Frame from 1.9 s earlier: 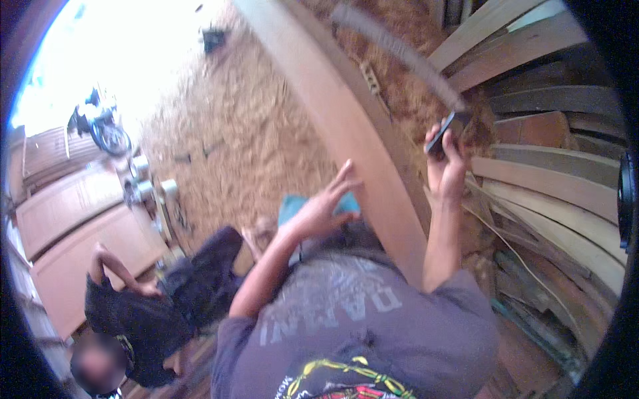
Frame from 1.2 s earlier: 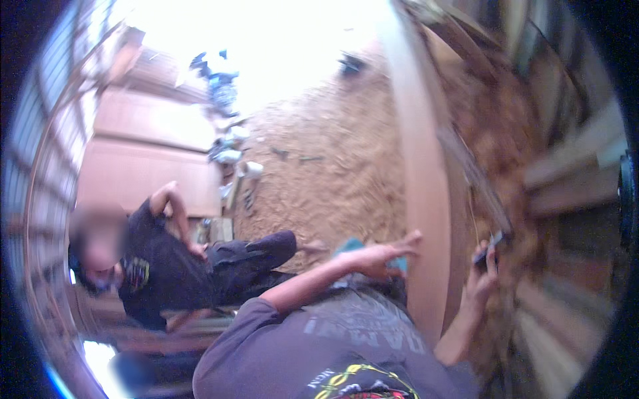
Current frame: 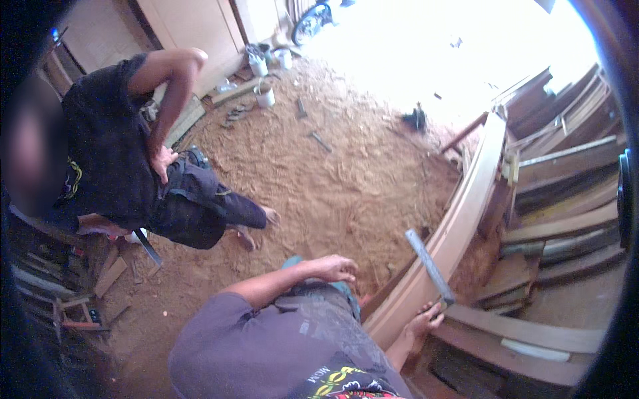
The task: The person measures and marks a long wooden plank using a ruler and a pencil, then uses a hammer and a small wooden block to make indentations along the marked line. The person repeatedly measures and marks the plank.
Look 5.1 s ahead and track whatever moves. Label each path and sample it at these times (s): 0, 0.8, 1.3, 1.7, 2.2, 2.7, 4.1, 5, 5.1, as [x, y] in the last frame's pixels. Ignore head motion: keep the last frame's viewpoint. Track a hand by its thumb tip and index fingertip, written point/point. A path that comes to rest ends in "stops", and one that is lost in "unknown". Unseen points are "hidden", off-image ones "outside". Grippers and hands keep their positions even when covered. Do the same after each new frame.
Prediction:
metal try square with dark handle: [432, 271] [440, 261] [442, 262] [441, 261] [432, 275] [455, 334] [396, 307] [389, 307] [389, 307]
black pencil: hidden hidden hidden hidden hidden [421, 358] [405, 342] stops
left hand: [354, 281]/[357, 270] [342, 268]/[343, 268] [304, 253]/[301, 259] [303, 253]/[301, 258] [306, 246]/[305, 246] [400, 264]/[407, 259] [380, 342]/[403, 340] [375, 346]/[406, 337] [375, 346]/[406, 337]
right hand: [441, 303]/[436, 303] [451, 299]/[452, 298] [452, 289]/[452, 288] [455, 290]/[454, 289] [438, 316]/[433, 313] [430, 351]/[430, 345] [396, 335]/[402, 332] stops

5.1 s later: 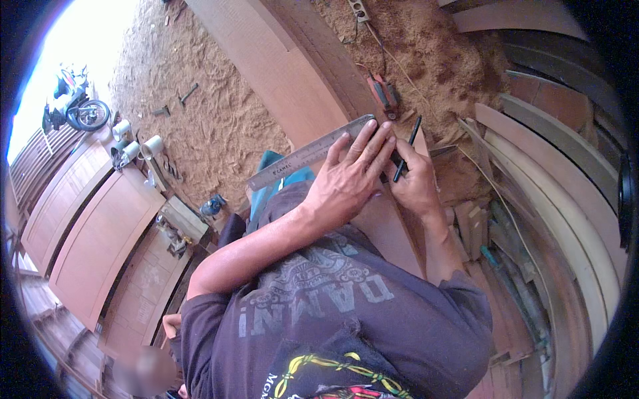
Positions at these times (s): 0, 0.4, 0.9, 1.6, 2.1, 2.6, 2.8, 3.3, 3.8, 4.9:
metal try square with dark handle: [319, 149] [318, 143] [319, 142] [319, 141] [318, 141] [316, 141] [314, 139] [319, 139] [314, 145] [301, 114]
black pencil: [407, 149] [407, 144] [409, 143] [410, 141] [446, 130] [370, 101] [360, 98] [381, 95] [399, 145] [388, 116]
left hand: [374, 191]/[391, 140] [375, 178]/[390, 133] [378, 180]/[391, 132] [376, 171]/[390, 131] [375, 167]/[389, 131] [376, 165]/[390, 130] [377, 161]/[391, 128] [377, 166]/[389, 129] [368, 181]/[385, 134] [360, 151]/[378, 110]
right hand: [381, 157]/[386, 138] [384, 151]/[387, 133] [381, 150]/[389, 126] [381, 147]/[389, 123] [418, 123]/[416, 101] [349, 97]/[358, 101] [337, 94]/[350, 97] [353, 89]/[367, 96] [378, 164]/[382, 140] [364, 126]/[371, 112]

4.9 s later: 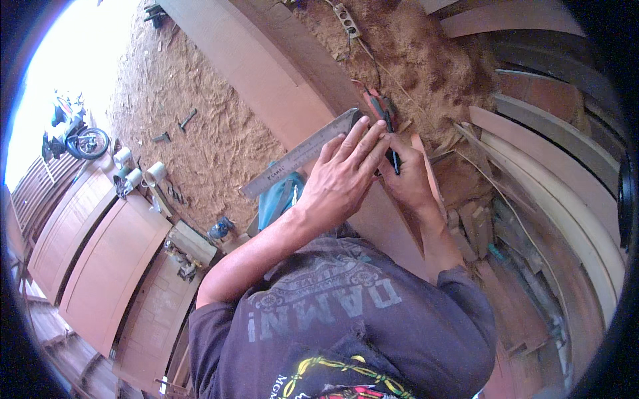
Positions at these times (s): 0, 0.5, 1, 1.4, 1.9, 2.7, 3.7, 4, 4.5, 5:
metal try square with dark handle: [312, 148] [309, 147] [308, 150] [307, 150] [309, 149] [306, 142] [313, 134] [319, 125] [329, 109] outside
black pencil: [392, 143] [393, 144] [394, 142] [394, 142] [395, 142] [358, 92] [405, 102] [397, 120] [405, 110] [422, 97]
left hand: [370, 179]/[385, 140] [365, 175]/[379, 134] [367, 176]/[382, 135] [368, 174]/[381, 135] [366, 177]/[381, 134] [368, 164]/[381, 126] [378, 152]/[386, 117] [372, 141]/[373, 108] [257, 180]/[256, 176] [275, 192]/[276, 191]
right hand: [372, 154]/[377, 140] [375, 155]/[378, 142] [379, 154]/[381, 146] [377, 152]/[380, 144] [375, 152]/[381, 143] [342, 94]/[343, 90] [396, 85]/[390, 81] [378, 115]/[376, 106] [387, 102]/[389, 97] [441, 112]/[438, 99]

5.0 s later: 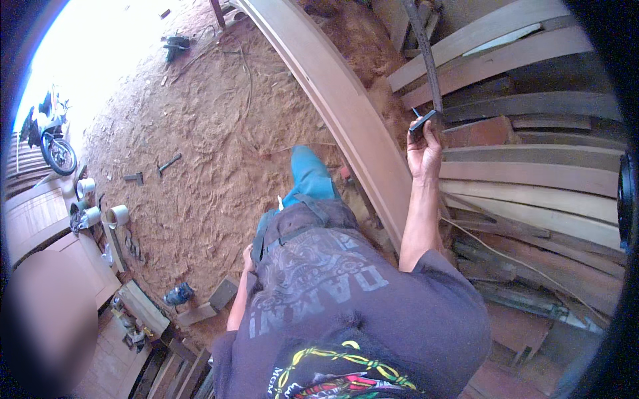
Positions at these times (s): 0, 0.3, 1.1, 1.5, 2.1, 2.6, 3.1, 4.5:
metal try square with dark handle: [425, 50] [413, 29] [384, 40] [305, 74] [300, 81] [301, 81] [301, 79] [293, 87]
black pencil: [418, 117] [411, 78] [405, 75] [353, 84] [353, 83] [352, 83] [351, 83] [324, 47]
left hand: [258, 244]/[258, 244] [243, 198]/[243, 197] [285, 117]/[278, 125] [341, 104]/[343, 87] [346, 98]/[348, 71] [347, 99]/[349, 71] [347, 100]/[348, 69] [343, 103]/[342, 84]
right hand: [431, 123]/[427, 117] [423, 86]/[420, 80] [398, 67]/[395, 67] [342, 83]/[344, 77] [348, 86]/[344, 74] [346, 87]/[345, 80] [343, 88]/[344, 80] [320, 46]/[321, 49]

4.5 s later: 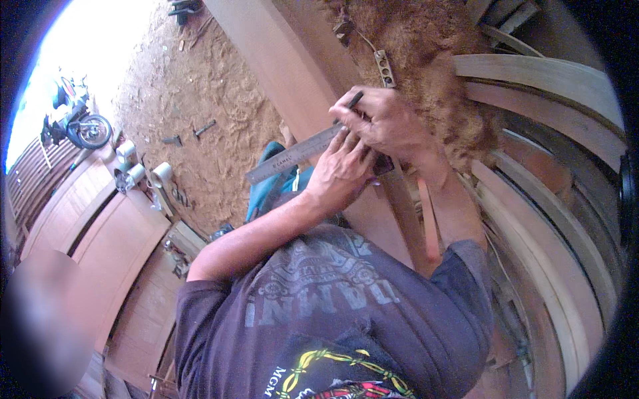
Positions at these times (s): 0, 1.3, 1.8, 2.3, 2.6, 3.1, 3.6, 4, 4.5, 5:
metal try square with dark handle: [310, 148] [294, 125] [295, 125] [294, 124] [292, 125] [296, 122] [286, 117] outside hidden outside
black pencil: [348, 107] [376, 131] [378, 132] [373, 72] [328, 71] [361, 62] [403, 118] outside hidden outside
left hand: [371, 177]/[376, 142] [360, 169]/[368, 107] [358, 170]/[370, 111] [365, 166]/[367, 113] [368, 169]/[368, 117] [368, 166]/[370, 112] [334, 139]/[352, 95] [167, 51]/[162, 26] [151, 2]/outside outside
right hand: [341, 110]/[345, 107] [360, 135]/[369, 117] [362, 138]/[371, 120] [360, 75]/[355, 71] [317, 74]/[320, 71] [347, 63]/[349, 63] [380, 108]/[381, 103] outside outside outside

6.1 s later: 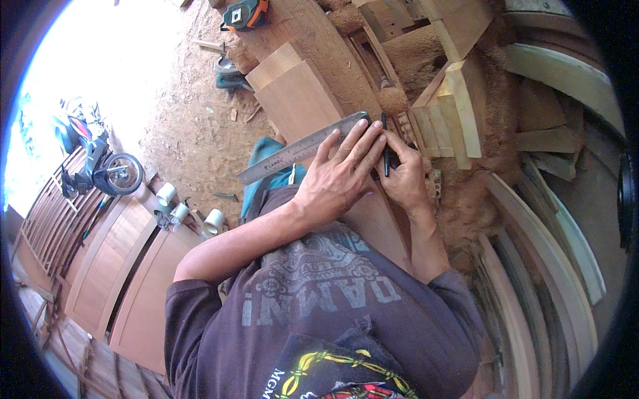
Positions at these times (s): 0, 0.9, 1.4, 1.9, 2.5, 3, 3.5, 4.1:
black pencil: [385, 145] [386, 148] [386, 144] [388, 143] [390, 142] [401, 109] [362, 92] [407, 132]
right hand: [376, 151]/[376, 126] [377, 155]/[376, 132] [378, 150]/[377, 127] [377, 149]/[378, 126] [379, 148]/[379, 125] [392, 107]/[383, 100] [345, 98]/[349, 95] [389, 119]/[387, 107]

